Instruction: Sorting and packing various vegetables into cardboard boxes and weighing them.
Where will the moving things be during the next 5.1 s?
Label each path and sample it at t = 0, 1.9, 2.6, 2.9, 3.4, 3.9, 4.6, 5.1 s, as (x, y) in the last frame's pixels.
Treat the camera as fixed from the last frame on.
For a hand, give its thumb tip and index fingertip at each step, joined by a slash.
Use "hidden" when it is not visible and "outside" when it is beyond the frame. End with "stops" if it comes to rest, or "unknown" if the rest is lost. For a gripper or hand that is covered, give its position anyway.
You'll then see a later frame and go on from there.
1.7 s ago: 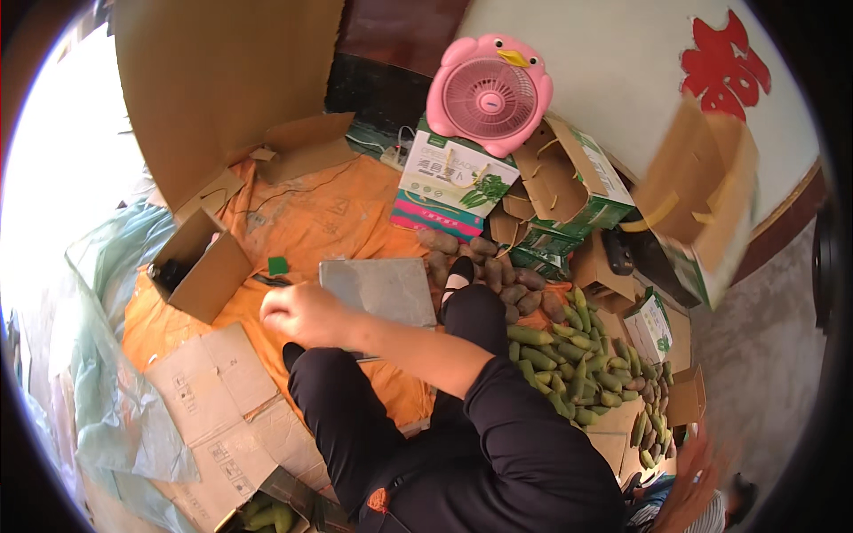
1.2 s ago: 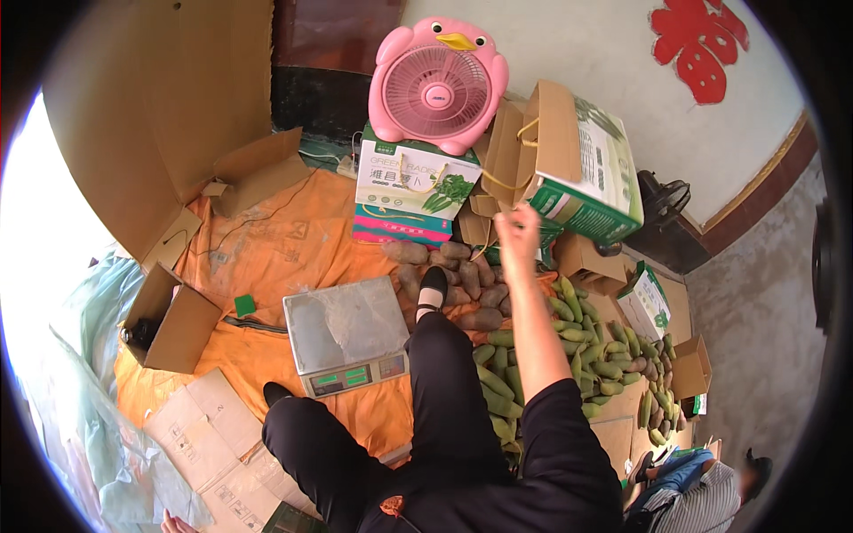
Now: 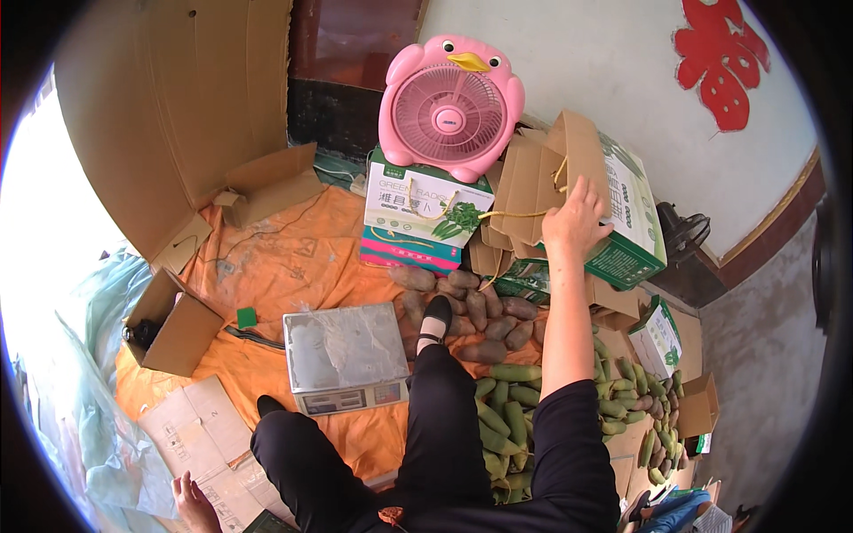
green and white cardboard radish box: (584, 200) (96, 419) (137, 443) (153, 444) (168, 426) (176, 399) (219, 241) (254, 213)
green and white cardboard radish box: (513, 237) (513, 237) (513, 237) (562, 195) (548, 189) (583, 230) (552, 301) (488, 291)
left hand: (191, 487)/(187, 475) (118, 410)/(130, 371) (163, 468)/(159, 456) (184, 479)/(175, 470) (210, 475)/(203, 462) (218, 457)/(213, 445) (243, 286)/(240, 277) (263, 237)/(261, 229)
right hand: (560, 207)/(586, 179) (189, 373)/(157, 340) (536, 237)/(555, 213) (569, 226)/(588, 199) (592, 217)/(598, 208) (663, 267)/(666, 260) (629, 351)/(626, 346) (596, 339)/(593, 334)

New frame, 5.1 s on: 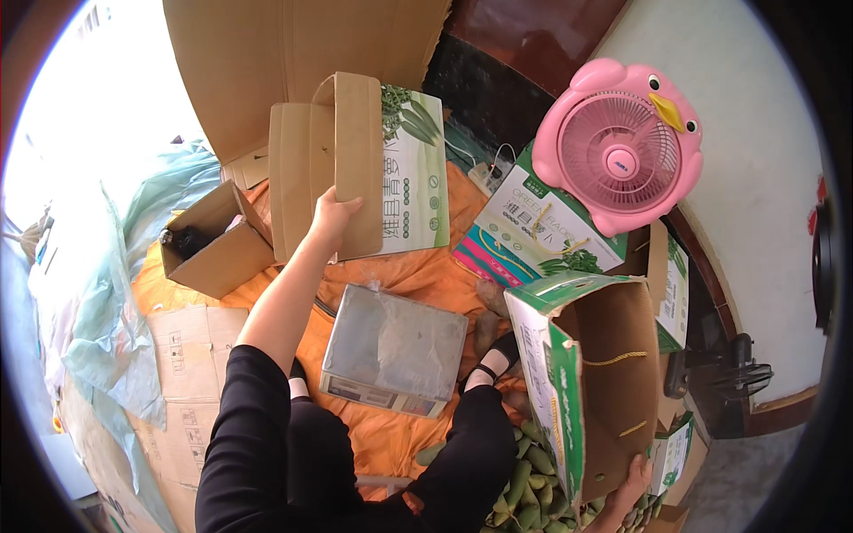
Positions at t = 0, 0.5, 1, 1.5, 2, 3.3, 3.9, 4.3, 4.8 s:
green and white cardboard radish box: (363, 169) (390, 155) (372, 200) (378, 211) (372, 245) stops
green and white cardboard radish box: (586, 380) (548, 367) (531, 363) (513, 361) (451, 333) (383, 176) stops
green and white cardboard radish box: (660, 282) (660, 282) (660, 282) (660, 282) (660, 282) (660, 282) (650, 289) (651, 326) (627, 410)
left hand: (361, 198)/(362, 187) (383, 173)/(378, 167) (432, 251)/(428, 239) (376, 268)/(396, 247) (325, 220)/(340, 251) (439, 251)/(439, 243) (302, 330)/(307, 325) (268, 352)/(273, 346) (232, 383)/(238, 376)
right hand: (640, 456)/(639, 448) (626, 429)/(625, 422) (611, 421)/(611, 410) (603, 414)/(604, 403) (580, 362)/(579, 340) (537, 364)/(541, 353) (632, 320)/(630, 323) (638, 372)/(637, 375) (698, 390)/(699, 386)

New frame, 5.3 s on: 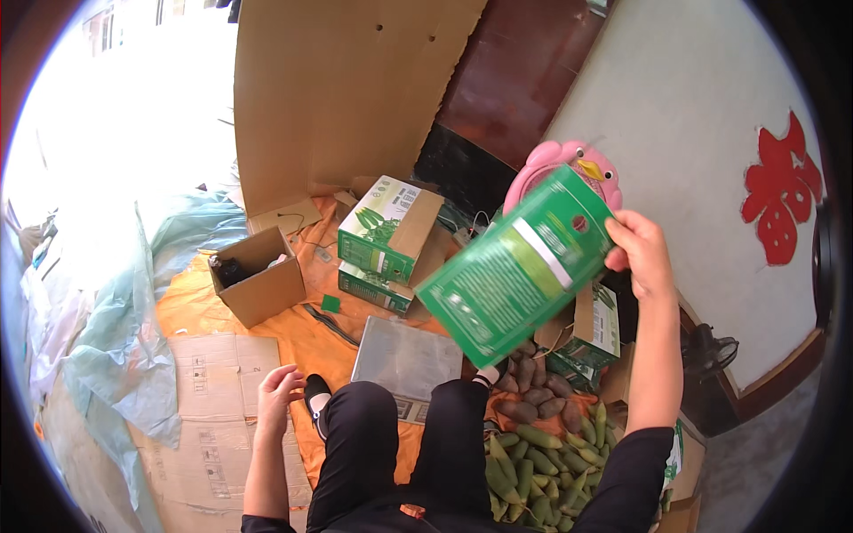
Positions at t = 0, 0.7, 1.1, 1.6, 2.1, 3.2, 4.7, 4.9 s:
green and white cardboard radish box: (520, 266) (203, 290) (256, 282) (229, 299) (323, 281) (405, 212) stops
left hand: (292, 374)/(295, 368) (208, 383)/(223, 361) (226, 393)/(252, 372) (246, 386)/(267, 372) (264, 394)/(286, 389) (314, 433)/(314, 433) (331, 435)/(338, 436) (332, 435)/(340, 436)
right hand: (610, 220)/(602, 223) (294, 183)/(270, 167) (326, 291)/(319, 251) (325, 340)/(313, 317) (360, 310)/(357, 298) (392, 337)/(386, 328) (403, 377)/(397, 363) (404, 377)/(397, 362)

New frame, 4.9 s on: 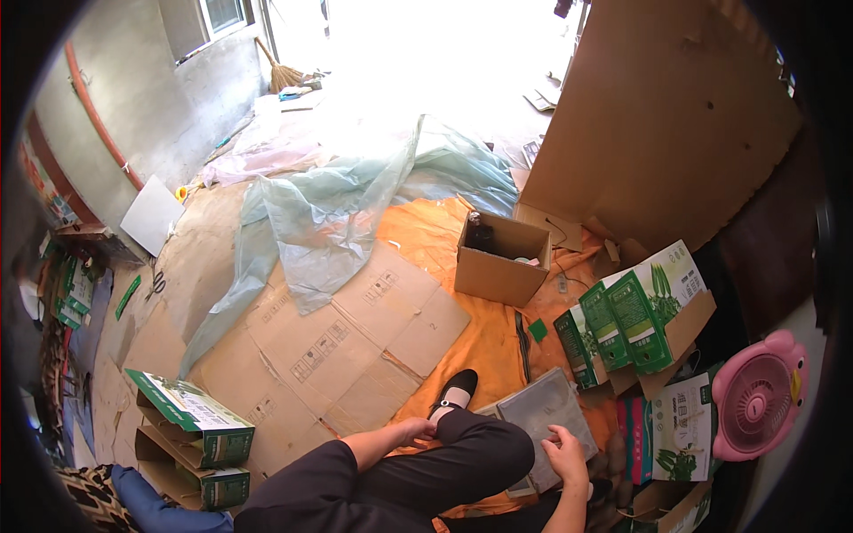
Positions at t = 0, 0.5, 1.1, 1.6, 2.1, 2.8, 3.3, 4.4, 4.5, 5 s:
green and white cardboard radish box: (666, 508) (666, 508) (666, 508) (666, 508) (666, 508) (666, 508) (666, 508) (671, 511) (666, 517) outside
right hand: (544, 444)/(552, 427) (543, 443)/(551, 427) (541, 440)/(549, 425) (538, 441)/(546, 424) (524, 428)/(533, 415) (531, 434)/(540, 421) (560, 432)/(568, 418) (639, 529)/(639, 530) (638, 532)/outside outside

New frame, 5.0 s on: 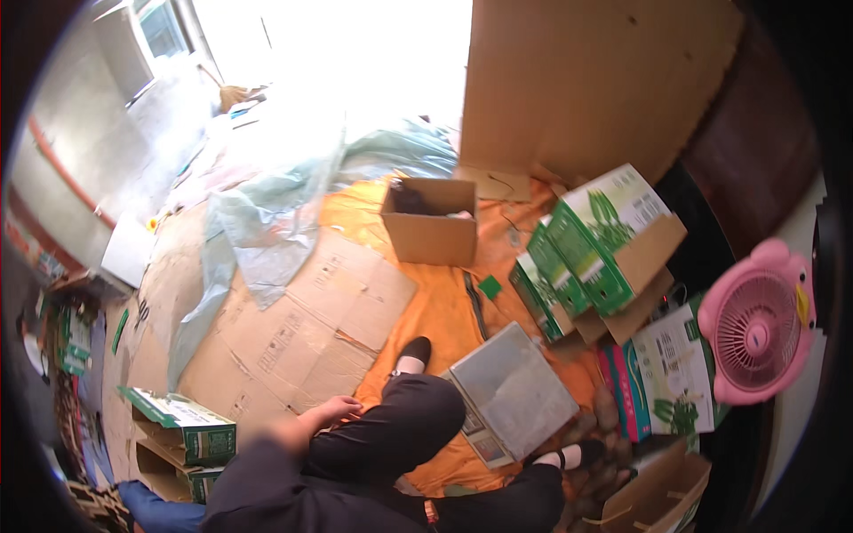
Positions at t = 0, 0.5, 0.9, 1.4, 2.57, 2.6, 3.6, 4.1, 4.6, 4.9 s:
green and white cardboard radish box: (657, 496) (656, 473) (665, 461) (631, 470) (554, 362) (552, 363) (536, 359) stops
left hand: (359, 405)/(361, 407) (357, 406)/(358, 407) (347, 422)/(349, 423) (343, 421)/(345, 421) (436, 351)/(455, 328) (449, 349)/(466, 323) (393, 359)/(398, 360) (384, 401)/(385, 401) (384, 408)/(383, 406) (377, 399)/(375, 397)
right hand: outside outside outside outside (540, 419)/(547, 397) (520, 416)/(531, 392) (544, 435)/(547, 434) unknown

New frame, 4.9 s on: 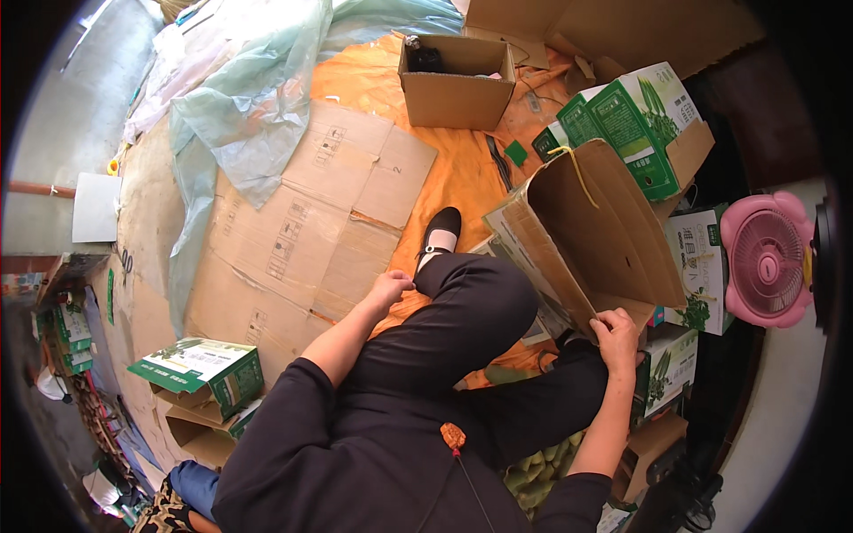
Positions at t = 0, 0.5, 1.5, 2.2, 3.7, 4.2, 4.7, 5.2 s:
left hand: (413, 285)/(411, 283) (414, 282)/(415, 280) (414, 290)/(410, 288) (414, 288)/(410, 290) (424, 249)/(423, 247) (420, 243)/(419, 248) (380, 255)/(383, 267) (403, 254)/(395, 262)

